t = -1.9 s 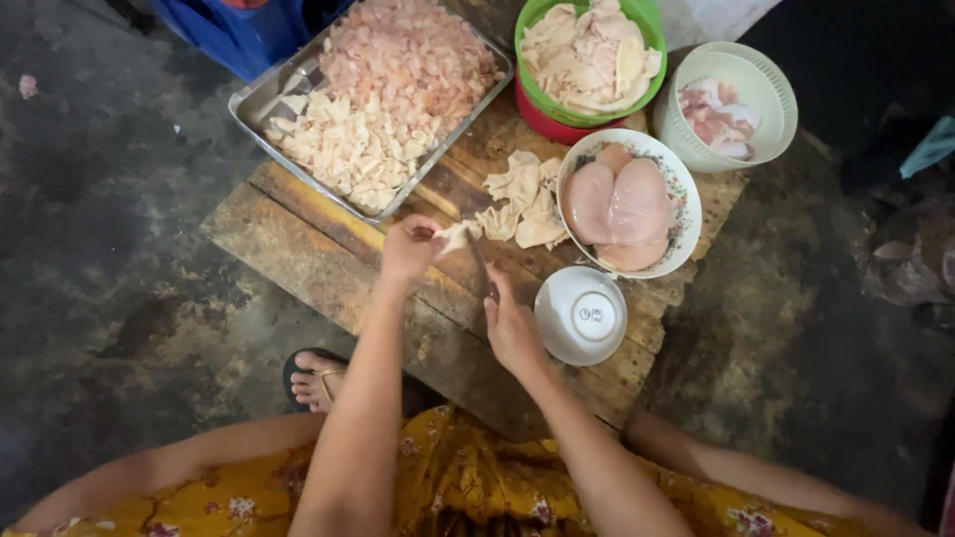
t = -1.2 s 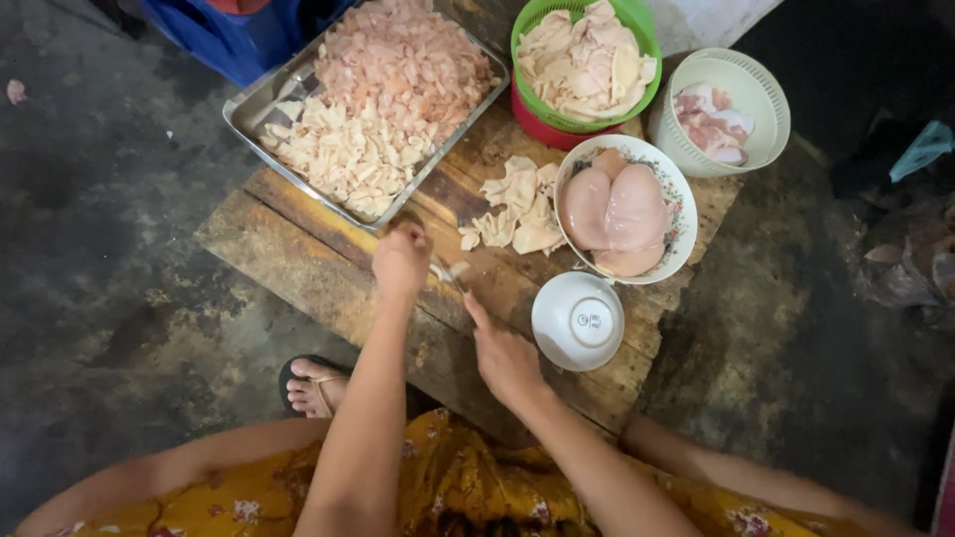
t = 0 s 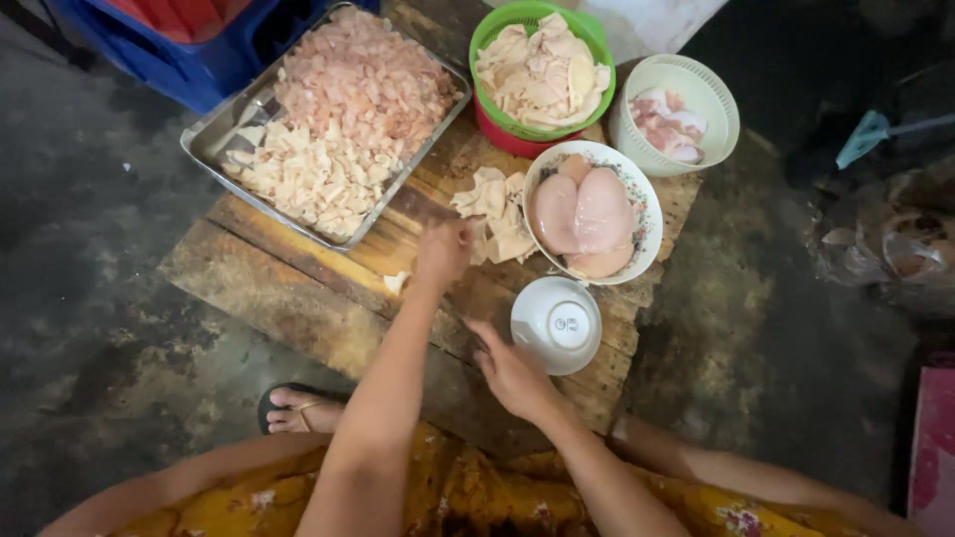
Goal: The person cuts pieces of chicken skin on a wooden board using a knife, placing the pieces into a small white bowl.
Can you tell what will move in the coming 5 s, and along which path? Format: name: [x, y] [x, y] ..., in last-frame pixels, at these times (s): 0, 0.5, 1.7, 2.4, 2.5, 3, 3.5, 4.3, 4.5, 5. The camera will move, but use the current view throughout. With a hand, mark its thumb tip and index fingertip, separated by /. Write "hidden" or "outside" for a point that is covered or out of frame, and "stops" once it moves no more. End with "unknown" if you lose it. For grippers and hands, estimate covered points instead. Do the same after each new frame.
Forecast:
small kitchen knife: [455, 313] [435, 247] [447, 283] [427, 293] [419, 290] [418, 309] [481, 284] [511, 249] [516, 244] [522, 249]
pale chicken skin piece: [476, 239] [429, 248] [398, 253] [399, 272] [397, 272] [404, 271] [425, 299] [418, 279] [433, 284] hidden
left hand: [464, 239]/[467, 237] [412, 238]/[413, 231] [377, 250]/[375, 242] [371, 260]/[370, 258] [371, 260]/[368, 257] [376, 266]/[376, 253] [408, 250]/[401, 248] [402, 262]/[411, 256] [437, 267]/[439, 257] [414, 228]/[410, 217]
right hand: [482, 358]/[473, 322] [453, 277]/[446, 244] [464, 330]/[463, 292] [460, 332]/[449, 292] [444, 326]/[434, 293] [441, 352]/[434, 317] [495, 314]/[499, 282] [515, 277]/[517, 244] [520, 277]/[521, 243] [522, 278]/[523, 259]

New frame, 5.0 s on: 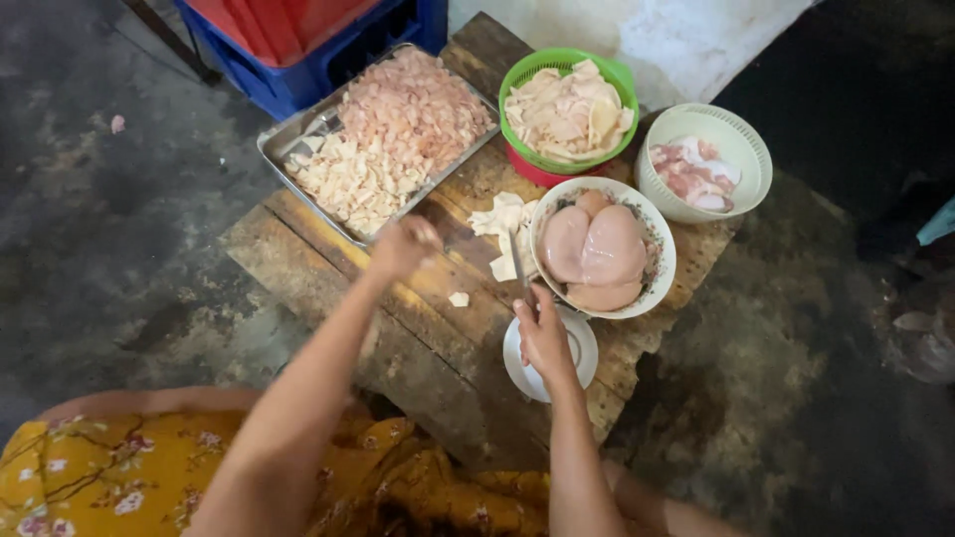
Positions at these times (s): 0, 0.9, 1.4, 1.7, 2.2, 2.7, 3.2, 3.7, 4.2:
small kitchen knife: [522, 277] [480, 320] [456, 289] [464, 269] [414, 82] [498, 240] [435, 256] [471, 321] [455, 290]
chicken skin flap: [500, 218] [501, 224] [475, 236] [464, 233] [464, 233] [484, 238] [456, 240] [453, 233] [450, 286]
left hand: [432, 247]/[431, 237] [489, 243]/[494, 234] [469, 228]/[482, 213] [401, 187]/[415, 173] [356, 159]/[360, 153] [467, 245]/[470, 238] [432, 250]/[431, 246] [448, 224]/[445, 223] [451, 265]/[450, 264]
right hand: [517, 304]/[524, 288] [475, 342]/[484, 311] [455, 305]/[468, 298] [460, 293]/[466, 292] [401, 130]/[401, 121] [494, 284]/[495, 270] [447, 279]/[444, 248] [476, 371]/[483, 335] [461, 335]/[469, 299]

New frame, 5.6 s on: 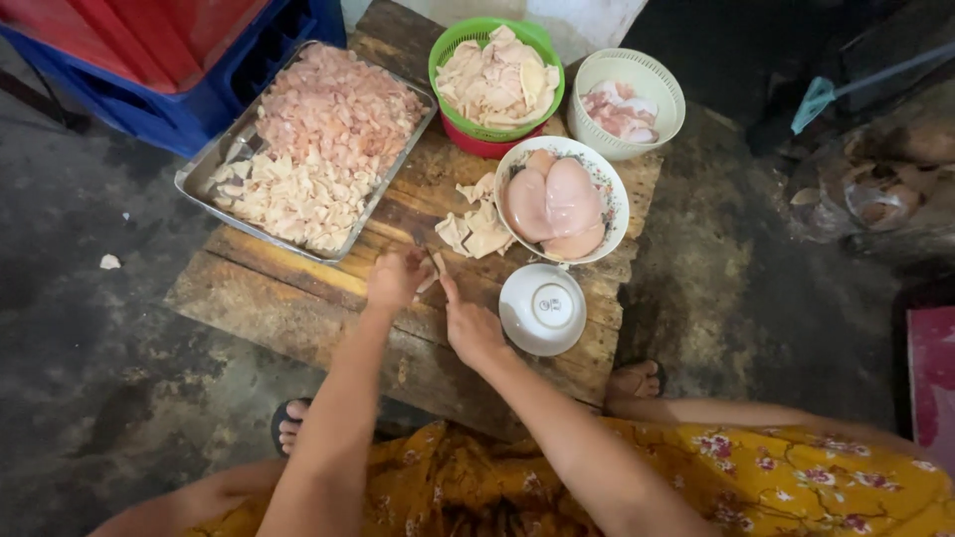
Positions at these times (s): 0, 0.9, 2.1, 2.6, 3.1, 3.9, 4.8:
small kitchen knife: [437, 270] [430, 279] [430, 280] [456, 319] [413, 281] [439, 332] [524, 264]
chicken skin flap: [430, 272] [426, 276] [425, 286] [409, 269] [408, 279] [409, 280] hidden
left hand: [429, 269]/[420, 260] [414, 271]/[414, 268] [424, 285]/[418, 281] [397, 271]/[391, 264] [397, 273]/[392, 271] [389, 264]/[384, 257] [393, 196]/[392, 172]
right hand: [451, 308]/[448, 273] [458, 329]/[439, 284] [453, 327]/[441, 286] [470, 353]/[467, 316] [443, 333]/[425, 295] [459, 359]/[451, 327] [525, 298]/[531, 264]

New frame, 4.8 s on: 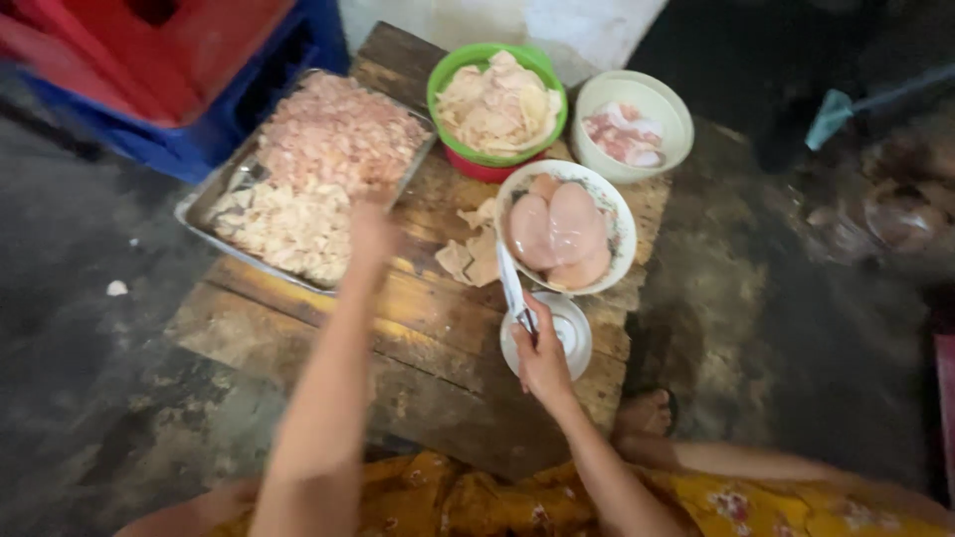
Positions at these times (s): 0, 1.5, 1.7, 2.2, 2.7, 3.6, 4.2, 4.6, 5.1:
small kitchen knife: [515, 292] [432, 329] [407, 293] [403, 296] [388, 295] [439, 316] [505, 305] [503, 323] [500, 318]
chicken skin strip: [454, 260] [394, 281] [400, 282] [400, 288] [395, 287] [441, 290] [451, 309] [458, 322] hidden
left hand: [387, 219]/[387, 194] [383, 275]/[384, 267] [391, 276]/[387, 276] [388, 276]/[384, 279] [372, 278]/[372, 279] [421, 274]/[420, 270] [472, 309]/[468, 304] [457, 318]/[459, 318] [392, 260]/[395, 253]
right hand: [516, 328]/[523, 293] [447, 369]/[446, 331] [423, 343]/[422, 305] [436, 348]/[419, 311] [405, 337]/[400, 300] [449, 352]/[452, 317] [506, 334]/[514, 299] [505, 355]/[509, 319] [502, 352]/[506, 314]

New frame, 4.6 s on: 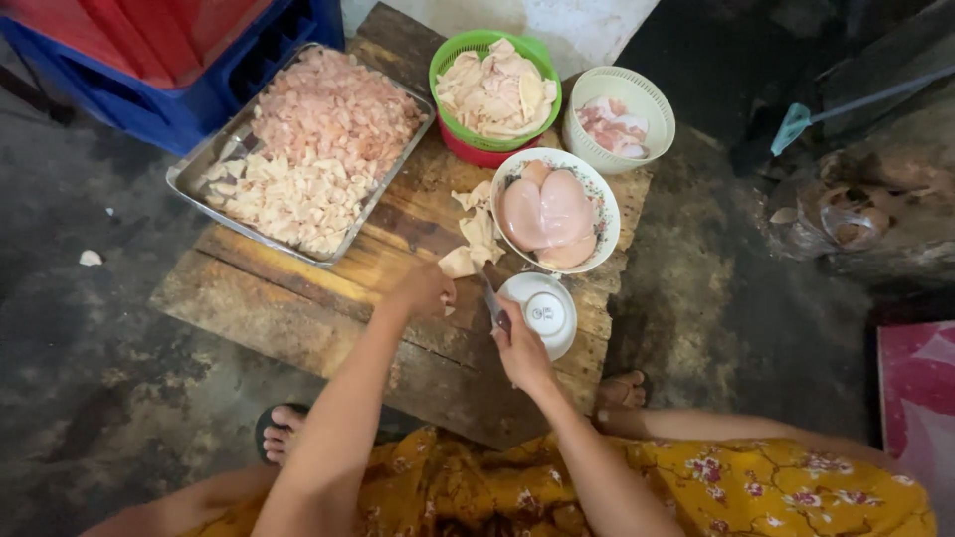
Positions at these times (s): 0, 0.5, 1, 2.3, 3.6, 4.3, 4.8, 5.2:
small kitchen knife: [492, 301] [490, 296] [517, 283] [416, 304] [414, 298] [410, 307] [395, 312] [387, 297]
long chicken skin piece: [458, 263] [458, 263] [476, 270] [383, 279] [388, 282] [367, 286] [366, 294] [376, 286]
left hand: [445, 300]/[446, 301] [384, 240]/[387, 233] [457, 279]/[454, 281] [363, 263]/[360, 258] [378, 272]/[376, 265] [360, 278]/[360, 276] [357, 275]/[356, 274] [370, 279]/[367, 279]
right hand: [494, 331]/[498, 297] [492, 328]/[496, 292] [520, 320]/[524, 285] [448, 358]/[441, 320] [430, 331]/[425, 293] [426, 344]/[421, 309] [426, 355]/[414, 321] [401, 332]/[398, 301]

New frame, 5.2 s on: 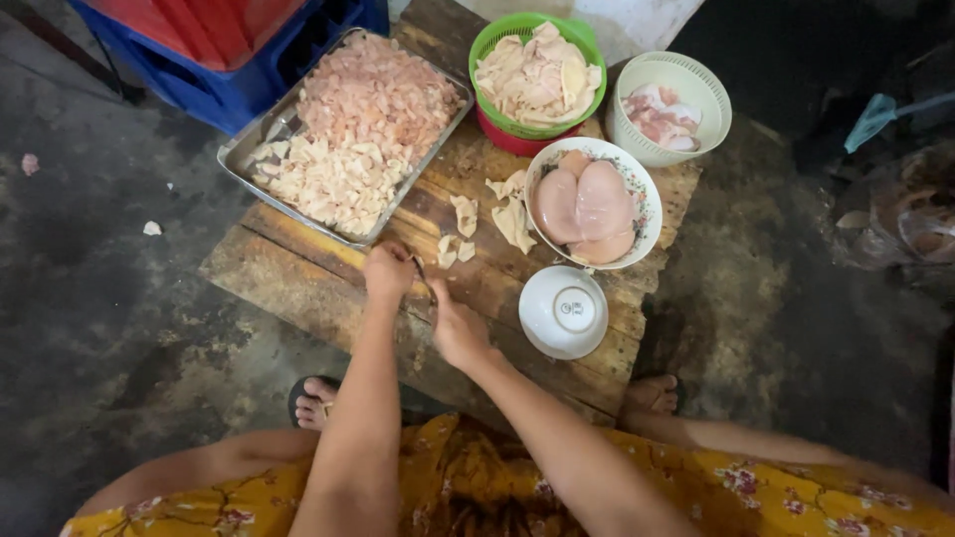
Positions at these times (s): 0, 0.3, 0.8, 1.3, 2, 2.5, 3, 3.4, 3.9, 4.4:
small kitchen knife: [424, 277] [441, 302] [465, 305] [488, 274] [513, 283] [518, 285] [530, 265] [559, 250] [472, 267] [439, 254]
long chicken skin piece: [415, 265] [412, 248] [429, 267] [429, 267] [438, 278] hidden hidden hidden hidden hidden
folded chicken skin piece: hidden hidden hidden hidden [505, 199] [505, 199] [505, 199] [517, 196] [443, 259] [435, 260]
left hand: [408, 258]/[405, 258] [405, 250]/[402, 249] [466, 221]/[469, 210] [458, 197]/[466, 195] [435, 255]/[431, 249] [462, 275]/[461, 267] [390, 186]/[392, 164] [505, 202]/[504, 201] [431, 245]/[429, 232] [431, 248]/[425, 243]
right hand: [435, 313]/[434, 282] [456, 342]/[453, 309] [485, 344]/[478, 307] [493, 311]/[493, 279] [514, 308]/[518, 276] [517, 307]/[524, 275] [528, 293]/[540, 264] [553, 281]/[567, 251] [479, 299]/[480, 267] [450, 289]/[449, 258]

